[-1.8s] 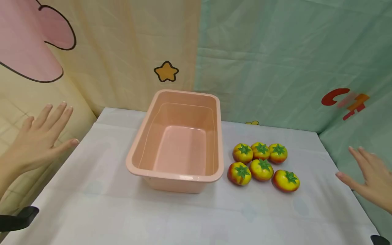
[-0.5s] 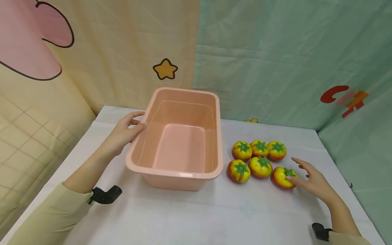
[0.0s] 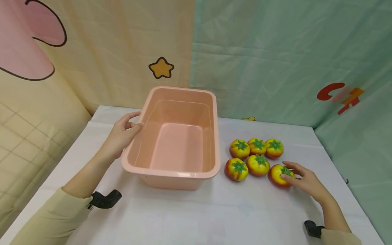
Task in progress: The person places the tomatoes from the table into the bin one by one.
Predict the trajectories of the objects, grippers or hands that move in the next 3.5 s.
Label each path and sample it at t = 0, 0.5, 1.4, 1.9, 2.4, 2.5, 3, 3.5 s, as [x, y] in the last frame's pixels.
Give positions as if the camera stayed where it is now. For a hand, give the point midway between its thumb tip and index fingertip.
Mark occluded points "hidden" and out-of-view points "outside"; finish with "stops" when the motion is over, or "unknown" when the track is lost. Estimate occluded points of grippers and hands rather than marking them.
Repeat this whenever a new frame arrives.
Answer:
yellow-red toy tomato: [282, 176] [282, 176] [280, 148] [261, 126] [239, 112] [235, 111] [213, 102] [192, 93]
right hand: [283, 169] [283, 169] [283, 143] [263, 120] [238, 105] [233, 104] [211, 95] [188, 86]

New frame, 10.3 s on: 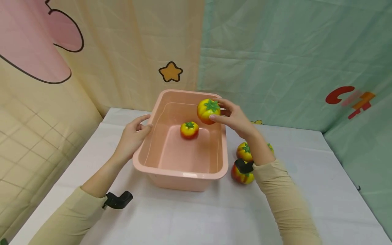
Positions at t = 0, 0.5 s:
yellow-red toy tomato: [209, 111] [192, 110]
right hand: [209, 108] [191, 107]

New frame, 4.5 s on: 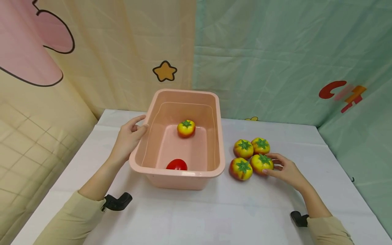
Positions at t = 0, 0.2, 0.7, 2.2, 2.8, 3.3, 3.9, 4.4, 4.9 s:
yellow-red toy tomato: [262, 165] [262, 165] [262, 165] [254, 138] [243, 124] [230, 115] [208, 114] [193, 118] [191, 120]
right hand: [264, 163] [264, 163] [265, 163] [257, 135] [246, 122] [232, 113] [211, 111] [194, 115] [191, 117]

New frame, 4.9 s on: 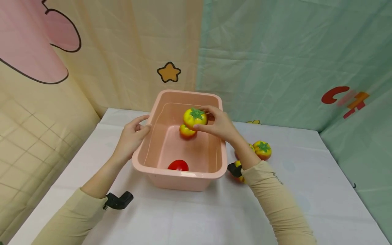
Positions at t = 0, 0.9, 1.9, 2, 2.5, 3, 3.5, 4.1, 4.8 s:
yellow-red toy tomato: [195, 119] [197, 144] stops
yellow-red toy tomato: [238, 174] [238, 174] [238, 174] [238, 174] [238, 174] [242, 171] [242, 170] [241, 169] [245, 156]
right hand: [194, 118] [197, 119] [239, 141] [241, 145] [248, 167] [246, 171] [243, 170] [243, 169] [247, 156]

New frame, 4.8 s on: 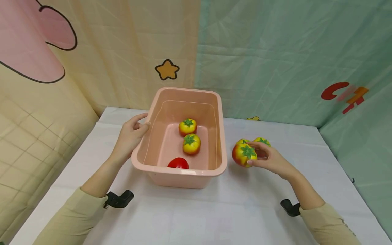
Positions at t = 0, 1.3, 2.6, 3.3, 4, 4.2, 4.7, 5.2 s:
yellow-red toy tomato: [244, 154] [228, 125] [198, 133] [198, 136] [192, 161] stops
right hand: [246, 153] [232, 122] [199, 129] [199, 133] [202, 132] [207, 130] [234, 125] [258, 135]

